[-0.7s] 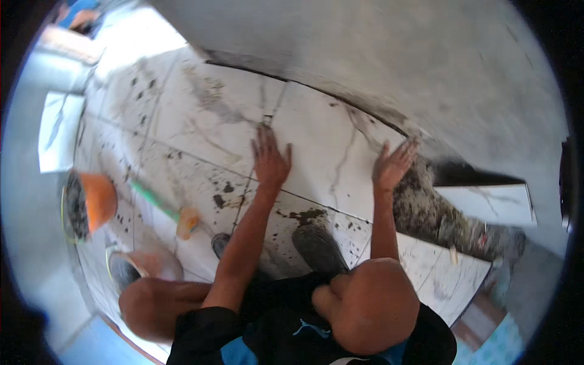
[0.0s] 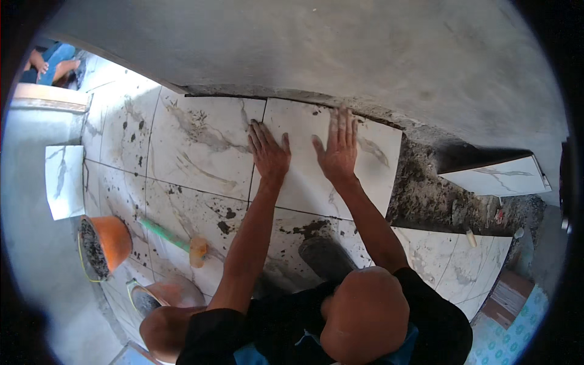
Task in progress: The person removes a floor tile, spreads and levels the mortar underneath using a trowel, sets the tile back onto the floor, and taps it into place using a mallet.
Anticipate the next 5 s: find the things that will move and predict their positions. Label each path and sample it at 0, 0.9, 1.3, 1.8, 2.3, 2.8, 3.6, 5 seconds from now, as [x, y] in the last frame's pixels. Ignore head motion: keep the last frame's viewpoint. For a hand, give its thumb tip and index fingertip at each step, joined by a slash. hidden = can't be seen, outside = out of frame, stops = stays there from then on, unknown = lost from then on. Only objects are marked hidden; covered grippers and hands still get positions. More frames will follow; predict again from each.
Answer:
rubber mallet with green handle: [177, 242] [177, 242] [177, 242] [178, 237] [190, 236] [338, 184] [333, 158] [367, 173]
left hand: [284, 136]/[260, 124] [282, 136]/[259, 124] [275, 135]/[250, 125] [205, 252]/[182, 237] [215, 274]/[203, 257] [282, 192]/[275, 170] [310, 191]/[298, 169] [322, 217]/[327, 182]
right hand: [315, 140]/[336, 116] [319, 142]/[346, 124] [335, 149]/[357, 134] [310, 218]/[314, 217] [245, 244]/[232, 232] [361, 224]/[370, 209] [343, 197]/[353, 187] [360, 212]/[370, 211]

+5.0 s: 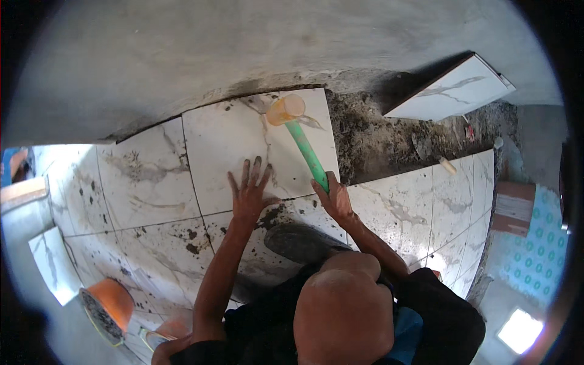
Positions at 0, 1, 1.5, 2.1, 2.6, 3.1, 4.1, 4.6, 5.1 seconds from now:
rubber mallet with green handle: [302, 144] [321, 136] [321, 156] [378, 202] [408, 219] [285, 136] [279, 132] [288, 128] [335, 168]
left hand: [279, 204]/[269, 168] [281, 199]/[274, 168] [285, 201]/[275, 166] [315, 194]/[306, 165] [362, 218]/[374, 202] [218, 144]/[193, 137] [215, 145]/[191, 137] unknown
right hand: [313, 185]/[324, 180] [318, 179]/[329, 174] [320, 196]/[330, 189] [374, 236]/[383, 231] [392, 249]/[398, 248] [308, 173]/[314, 164] [302, 169]/[309, 165] [299, 166]/[308, 164] [345, 202]/[348, 200]

